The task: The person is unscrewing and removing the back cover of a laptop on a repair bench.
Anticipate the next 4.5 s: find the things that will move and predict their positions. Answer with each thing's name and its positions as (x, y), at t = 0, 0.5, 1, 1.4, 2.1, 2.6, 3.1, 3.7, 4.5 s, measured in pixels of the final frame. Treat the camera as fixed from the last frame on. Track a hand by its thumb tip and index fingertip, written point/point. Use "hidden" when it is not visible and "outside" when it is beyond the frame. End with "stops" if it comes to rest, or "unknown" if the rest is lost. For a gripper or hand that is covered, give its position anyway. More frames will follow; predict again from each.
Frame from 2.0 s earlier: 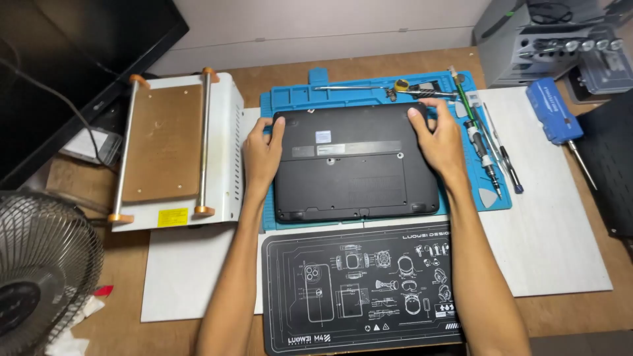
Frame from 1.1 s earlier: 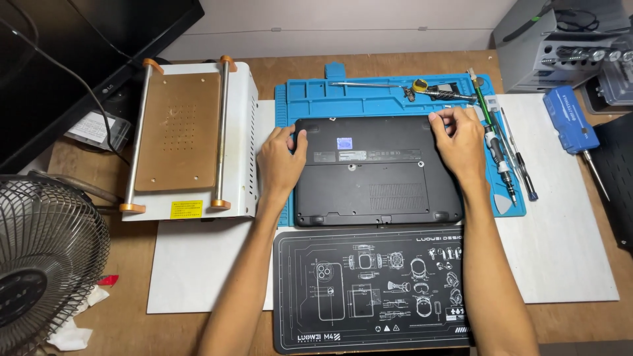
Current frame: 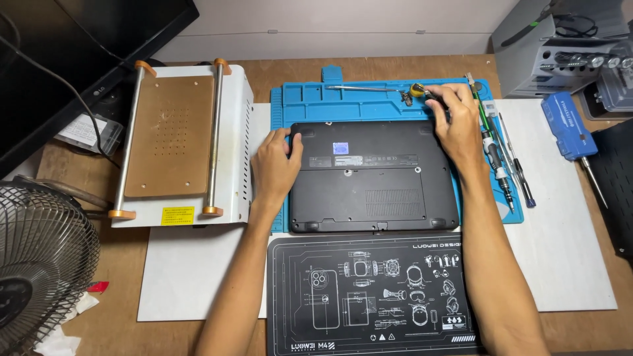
black precision screwdriver with silver cap: (436, 97) (409, 119) (389, 128) (392, 129) (394, 127) (360, 125) (382, 121) (371, 124) (328, 141)
left hand: (297, 136)/(291, 134) (297, 137)/(289, 134) (296, 137)/(290, 134) (296, 137)/(289, 133) (297, 137)/(291, 133) (281, 135)/(290, 130) stops
right hand: (426, 98)/(425, 87) (390, 118)/(389, 110) (373, 126)/(371, 126) (372, 126)/(377, 133) (375, 125)/(380, 124) (355, 135)/(362, 118) (396, 99)/(367, 102) (369, 124)/(355, 115) (314, 156)/(318, 132)

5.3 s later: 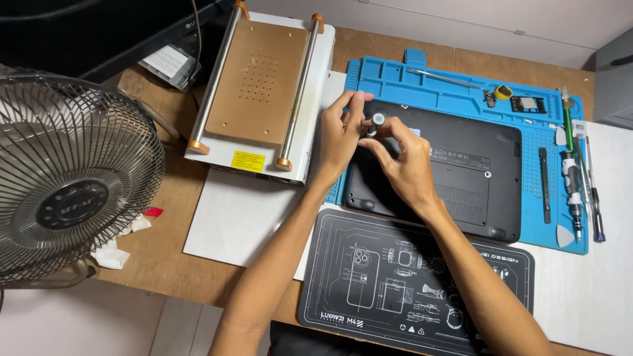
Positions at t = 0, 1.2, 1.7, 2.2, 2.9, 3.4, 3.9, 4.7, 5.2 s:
left hand: (362, 97)/(375, 99) (357, 122)/(374, 123) (363, 129)/(369, 122) (377, 136)/(373, 131) (376, 135)/(374, 127) (377, 132)/(371, 133) (378, 133)/(373, 130) (375, 131)/(371, 128) (375, 132)/(369, 134)
right hand: (358, 141)/(365, 128) (357, 142)/(379, 136) (364, 133)/(360, 122) (364, 141)/(368, 133) (360, 144)/(361, 129) (361, 144)/(364, 131) (361, 144)/(362, 128) stops

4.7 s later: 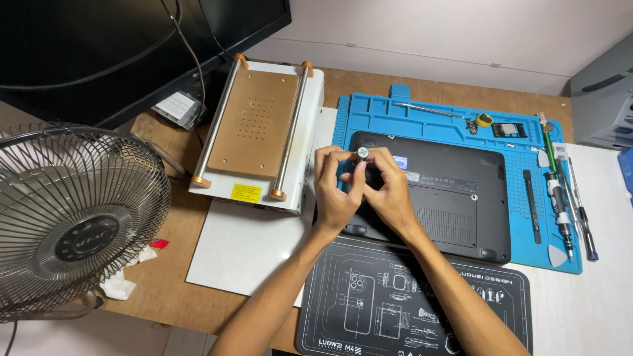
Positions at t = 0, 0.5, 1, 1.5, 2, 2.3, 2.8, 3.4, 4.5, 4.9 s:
black precision screwdriver with silver cap: (361, 158) (356, 161) (360, 159) (364, 166) (354, 159) (355, 166) (355, 161) (369, 154) (415, 142) (420, 140)
left hand: (360, 162)/(357, 160) (360, 163)/(355, 165) (362, 162)/(358, 164) (352, 163)/(361, 160) (353, 162)/(353, 162) (364, 163)/(359, 163) (362, 162)/(356, 160) (349, 155)/(354, 146) (360, 143)/(364, 141) (364, 121)/(364, 117)
right hand: (349, 174)/(355, 160) (347, 174)/(353, 157) (349, 174)/(351, 163) (351, 174)/(350, 162) (350, 172)/(350, 158) (347, 177)/(351, 166) (351, 176)/(354, 163) (364, 161)/(366, 152) (414, 140)/(419, 137) (421, 138)/(425, 136)

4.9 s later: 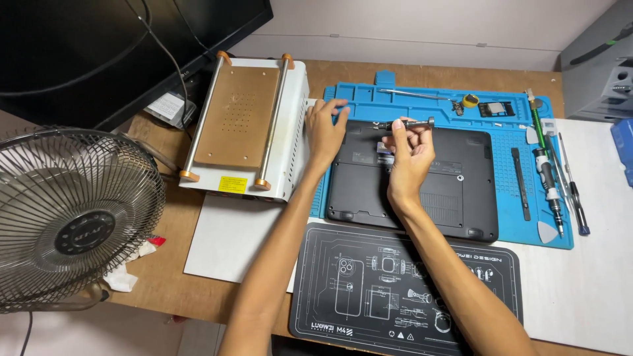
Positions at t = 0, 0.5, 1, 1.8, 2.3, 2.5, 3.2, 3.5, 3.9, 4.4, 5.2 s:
black precision screwdriver with silver cap: (398, 125) (366, 136) (339, 193) (332, 196) stops
left hand: (347, 110)/(347, 106) (325, 128)/(335, 113) (334, 135)/(340, 117) (342, 133)/(343, 122) (343, 134)/(343, 123) stops
right hand: (398, 122)/(403, 120) (359, 142)/(358, 126) (329, 202)/(328, 192) (327, 209)/(327, 190) (321, 212)/(325, 195) (326, 207)/(328, 192) (325, 210)/(324, 191) (323, 213)/(323, 195) (323, 209)/(319, 194) (328, 210)/(328, 194) (327, 209)/(324, 190)

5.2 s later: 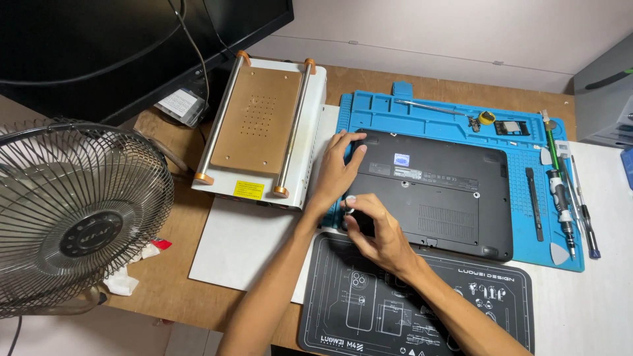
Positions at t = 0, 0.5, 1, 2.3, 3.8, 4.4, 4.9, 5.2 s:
black precision screwdriver with silver cap: (349, 207) (348, 206) (378, 182) (416, 163) (411, 165) (411, 164) (378, 194) (359, 212)
left hand: (364, 146)/(366, 135) (362, 144)/(366, 134) (364, 143)/(372, 138) (357, 109)/(362, 105) (357, 124)/(366, 119) (355, 126)/(364, 121) (359, 126)/(364, 120) (362, 124)/(365, 121)
right hand: (346, 219)/(346, 201) (344, 220)/(343, 199) (377, 187)/(405, 157) (412, 164)/(424, 156) (406, 166)/(418, 157) (406, 166)/(419, 156) (372, 204)/(399, 176) (353, 225)/(364, 207)

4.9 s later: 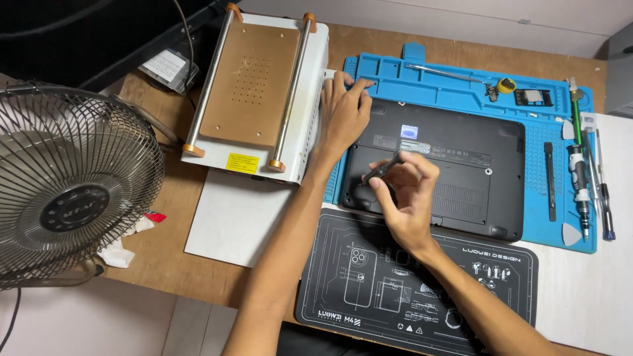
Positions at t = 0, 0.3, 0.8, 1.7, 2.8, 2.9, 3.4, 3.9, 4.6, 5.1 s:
black precision screwdriver with silver cap: (381, 170) (360, 189) (348, 192) (348, 191) (356, 186) (355, 188) (353, 189) (344, 197) (353, 193) (350, 195)
right hand: (374, 181)/(405, 151) (353, 203)/(366, 184) (348, 203)/(353, 196) (344, 204)/(342, 187) (351, 199)/(353, 176) (350, 200)/(352, 180) (347, 203)/(348, 186) (344, 210)/(341, 196) (347, 204)/(352, 185) (344, 207)/(349, 189)

